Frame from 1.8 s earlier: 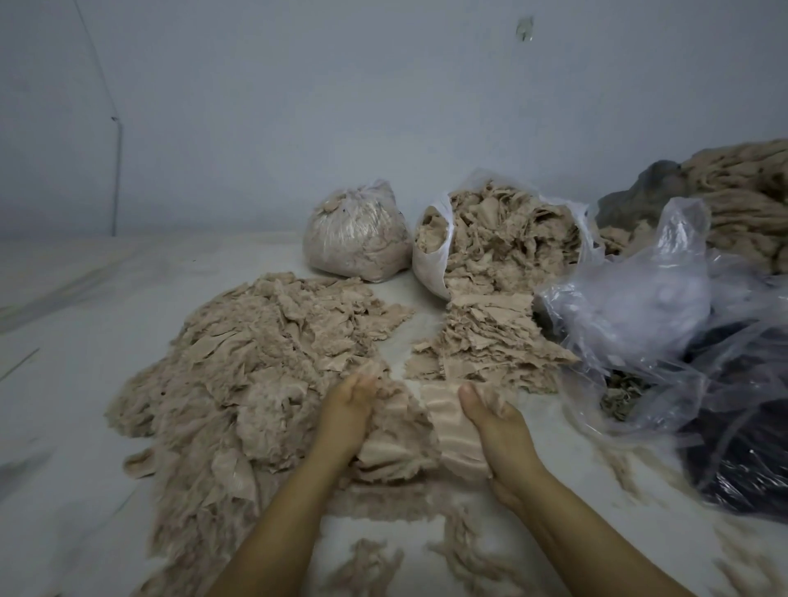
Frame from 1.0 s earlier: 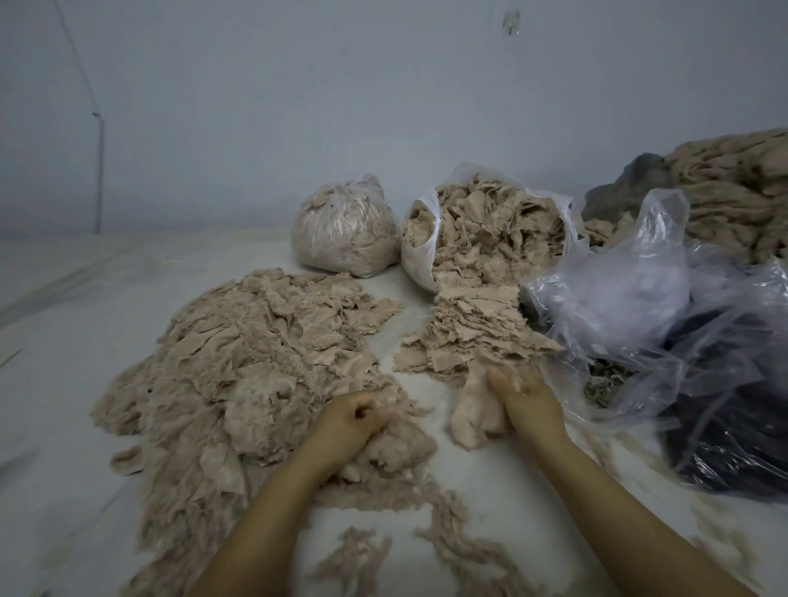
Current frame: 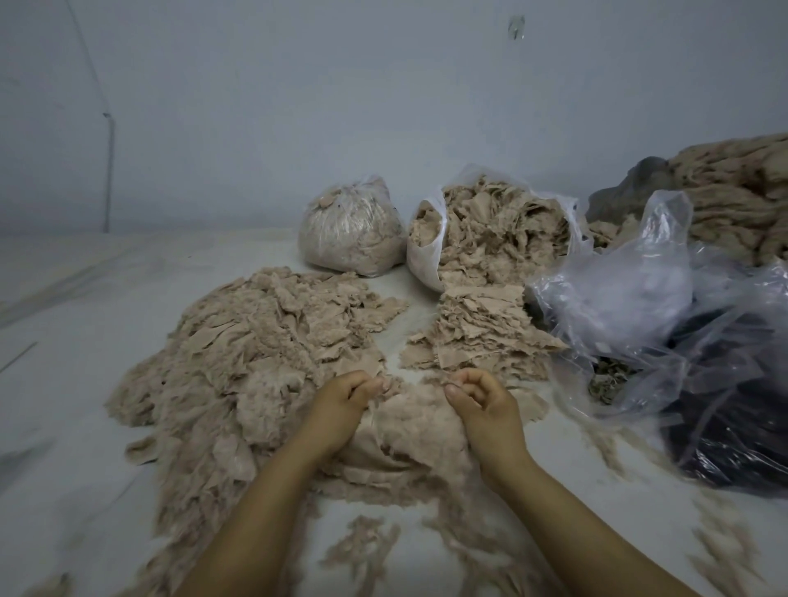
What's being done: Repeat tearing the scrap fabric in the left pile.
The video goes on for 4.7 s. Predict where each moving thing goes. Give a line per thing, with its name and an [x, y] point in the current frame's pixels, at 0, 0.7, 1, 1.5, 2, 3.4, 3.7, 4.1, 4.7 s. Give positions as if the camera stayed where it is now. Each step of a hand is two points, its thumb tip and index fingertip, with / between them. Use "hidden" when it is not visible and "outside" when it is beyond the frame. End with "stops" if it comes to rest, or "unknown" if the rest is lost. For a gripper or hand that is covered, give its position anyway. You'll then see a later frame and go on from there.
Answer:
beige fabric scrap: [416, 425] [401, 433] [395, 411] [428, 443] [442, 439] [491, 398] [527, 412] stops
beige fabric scrap: hidden hidden hidden hidden hidden hidden [347, 469] [348, 469] [392, 441]
left hand: [380, 379]/[366, 403] [388, 378]/[410, 385] [366, 372]/[385, 376] [413, 378]/[423, 384] [414, 380]/[419, 391] [384, 367]/[369, 397] [358, 415]/[349, 429] [356, 405]/[384, 397] [370, 372]/[365, 388]
right hand: [445, 385]/[447, 382] [458, 368]/[454, 366] [412, 422]/[432, 463] [427, 379]/[416, 397] [439, 379]/[443, 398] [504, 356]/[498, 362] [446, 403]/[441, 409] [385, 431]/[378, 438] [414, 404]/[421, 431]

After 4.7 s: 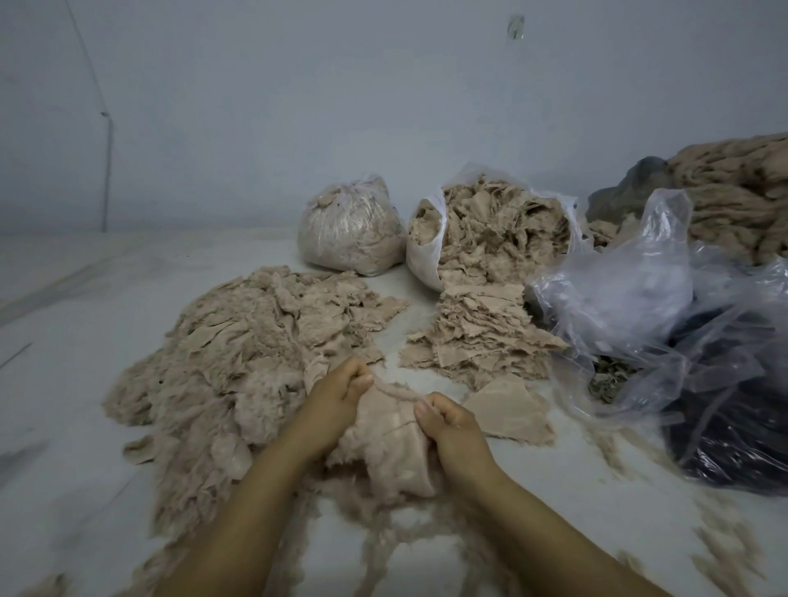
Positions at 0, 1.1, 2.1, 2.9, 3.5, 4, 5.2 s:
beige fabric scrap: [392, 441] [429, 441] [434, 422] [466, 433] [384, 422] [500, 398] [524, 403]
left hand: [369, 371]/[365, 388] [429, 391]/[428, 400] [409, 378]/[416, 395] [358, 354]/[366, 386] [389, 353]/[401, 368] [361, 379]/[362, 378] [349, 373]/[348, 397]
right hand: [414, 403]/[421, 430] [440, 378]/[456, 412] [456, 378]/[446, 394] [457, 394]/[455, 411] [461, 414]/[464, 458] [497, 373]/[512, 369] [452, 395]/[460, 418]

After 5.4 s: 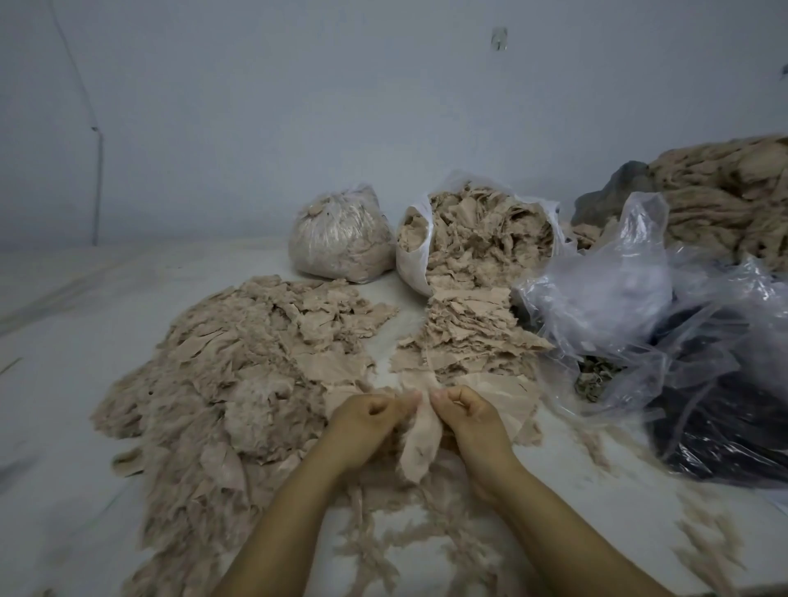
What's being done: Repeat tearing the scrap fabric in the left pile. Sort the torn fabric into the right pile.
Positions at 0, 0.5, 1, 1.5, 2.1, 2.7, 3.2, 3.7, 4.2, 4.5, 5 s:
beige fabric scrap: [420, 431] [398, 439] [403, 423] [409, 438] [447, 404] [495, 404] stops
beige fabric scrap: hidden hidden hidden hidden hidden [373, 421] [385, 435] [378, 413] [390, 431] [407, 417] [393, 467]
left hand: [416, 392]/[395, 424] [395, 389]/[393, 418] [360, 370]/[369, 389] [410, 382]/[401, 409] [391, 393]/[392, 421] [367, 389]/[374, 392] [367, 381]/[392, 393] [341, 386]/[354, 386] [358, 396]/[357, 387] [364, 370]/[379, 385] [405, 385]/[402, 422]
right hand: [428, 394]/[429, 411] [404, 410]/[409, 422] [428, 396]/[435, 426] [415, 388]/[416, 392] [468, 349]/[466, 365] [411, 390]/[409, 424] [382, 405]/[393, 411] [404, 377]/[404, 399] [385, 420]/[405, 440] [411, 373]/[404, 381] [401, 377]/[383, 385]

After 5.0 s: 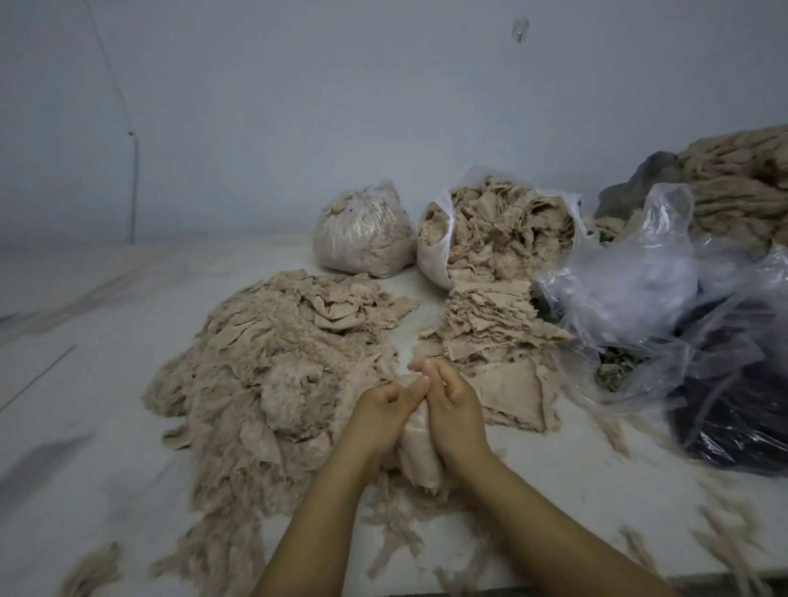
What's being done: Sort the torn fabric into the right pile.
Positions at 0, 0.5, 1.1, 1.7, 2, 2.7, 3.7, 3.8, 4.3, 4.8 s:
beige fabric scrap: [417, 443] [409, 415] [367, 365] [369, 374] [384, 374] [520, 380] stops
left hand: [429, 370]/[425, 405] [383, 359]/[398, 376] [347, 312]/[365, 315] [336, 308]/[352, 315] [372, 315]/[386, 329] [410, 402]/[404, 383] [429, 374]/[421, 398] [430, 380]/[429, 397] [419, 371]/[424, 381] [401, 367]/[412, 381]
right hand: [424, 363]/[407, 370] [437, 377]/[425, 393] [398, 444]/[398, 448] [411, 441]/[412, 454] [438, 358]/[405, 393] [436, 382]/[438, 403] [428, 376]/[437, 384] [428, 377]/[438, 385] [403, 408]/[402, 367] [422, 378]/[424, 389]

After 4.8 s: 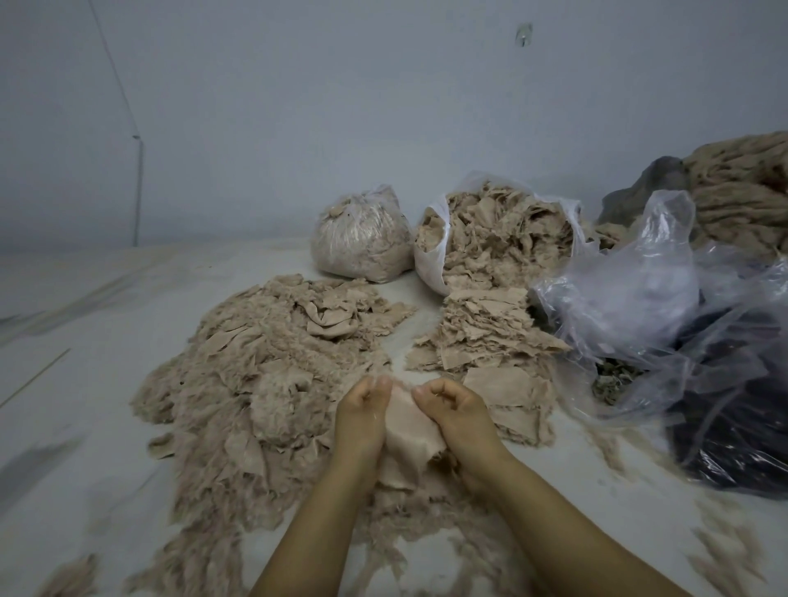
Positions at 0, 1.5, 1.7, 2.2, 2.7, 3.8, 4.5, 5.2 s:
beige fabric scrap: [409, 434] [502, 395] [502, 395] [502, 395] [502, 395] [502, 395] [502, 395] hidden
beige fabric scrap: hidden [407, 470] [407, 446] [407, 441] [412, 437] [370, 403] [415, 406] [486, 379]
left hand: [389, 378]/[400, 392] [402, 459]/[391, 454] [428, 454]/[412, 412] [394, 391]/[398, 408] [407, 401]/[420, 409] [346, 357]/[360, 367] [389, 361]/[404, 376] [366, 387]/[364, 416]
right hand: [410, 390]/[411, 402] [413, 453]/[433, 453] [399, 433]/[419, 426] [411, 417]/[419, 432] [439, 393]/[446, 423] [391, 434]/[394, 428] [418, 382]/[414, 403] [478, 356]/[480, 363]

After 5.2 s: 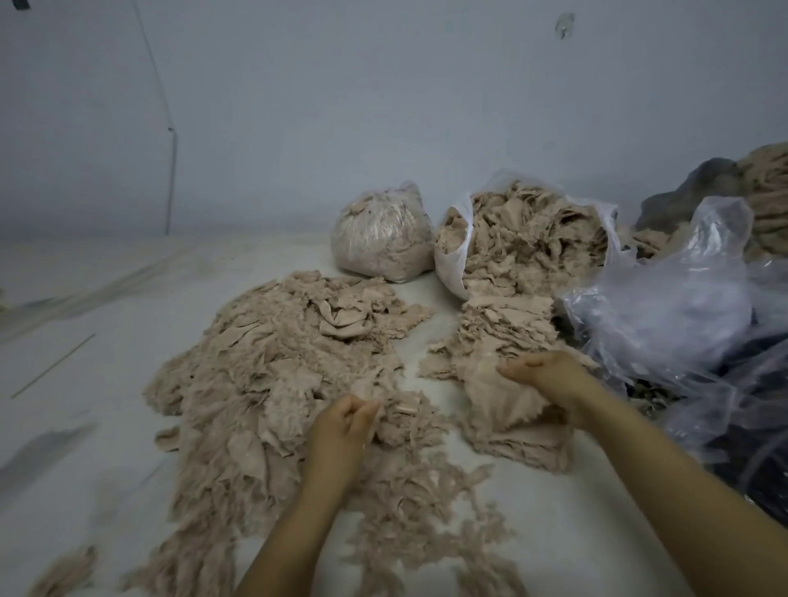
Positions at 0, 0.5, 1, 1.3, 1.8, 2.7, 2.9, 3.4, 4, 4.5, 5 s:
beige fabric scrap: [502, 394] [509, 400] [523, 408] stops
beige fabric scrap: hidden hidden [382, 456] [391, 442] [394, 426] [428, 426] [431, 418] [419, 427] [382, 398] [406, 421] [391, 429]
left hand: [374, 395]/[368, 427] [359, 448]/[364, 420] [383, 479]/[372, 435] [366, 448]/[371, 399] [367, 404]/[389, 403] [374, 392]/[383, 391] [424, 390]/[430, 409] [413, 413]/[428, 401] [367, 385]/[366, 373] [376, 386]/[398, 390] [388, 377]/[399, 390]
right hand: [495, 369]/[497, 377] [491, 417]/[483, 404] [380, 455]/[392, 486] [401, 416]/[408, 459] [417, 407]/[416, 432] [422, 413]/[437, 417] [413, 421]/[430, 417] [421, 419]/[422, 410] [401, 439]/[411, 432] [422, 392]/[420, 403] [463, 385]/[443, 411]

